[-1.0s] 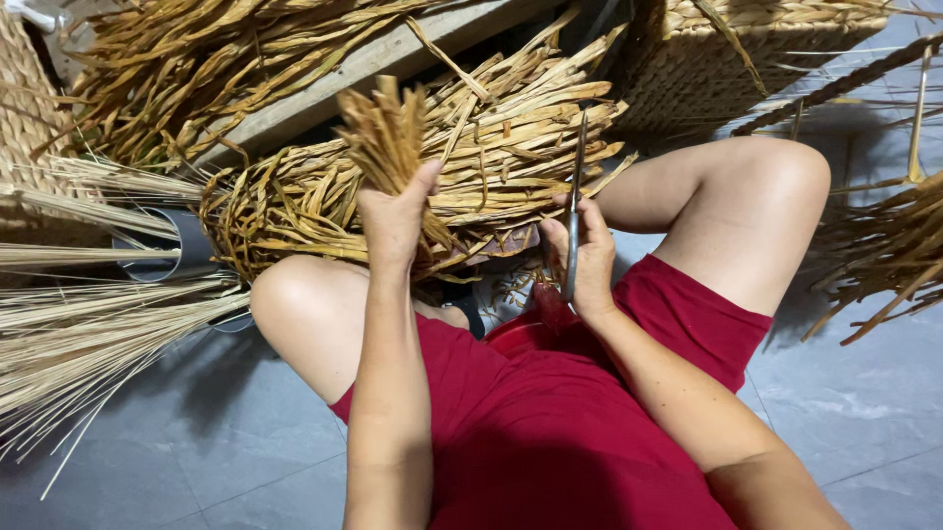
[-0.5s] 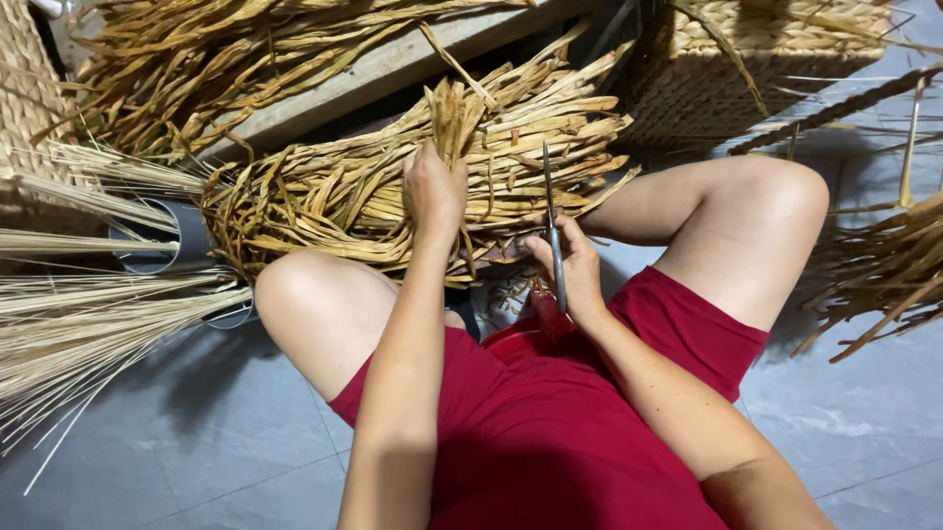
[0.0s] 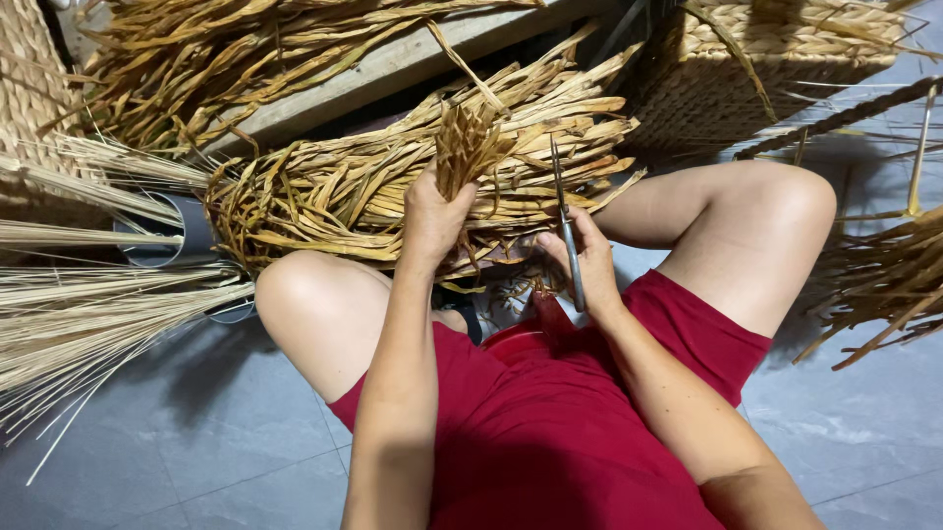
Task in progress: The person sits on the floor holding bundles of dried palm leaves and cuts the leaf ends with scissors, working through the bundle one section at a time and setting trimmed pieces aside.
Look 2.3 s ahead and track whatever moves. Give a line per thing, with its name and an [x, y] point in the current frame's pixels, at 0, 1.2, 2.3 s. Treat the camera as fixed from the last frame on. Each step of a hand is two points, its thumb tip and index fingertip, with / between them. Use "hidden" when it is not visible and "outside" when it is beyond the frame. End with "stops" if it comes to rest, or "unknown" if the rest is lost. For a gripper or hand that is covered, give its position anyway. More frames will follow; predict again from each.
small bundle of dried palm leaves: [460, 162] [389, 185] [12, 240]
gray-handled scissors: [566, 222] [522, 207] [448, 173]
left hand: [472, 184]/[465, 169] [430, 196]/[423, 177] outside
right hand: [542, 238]/[551, 214] [511, 239]/[530, 194] [465, 204]/[460, 158]

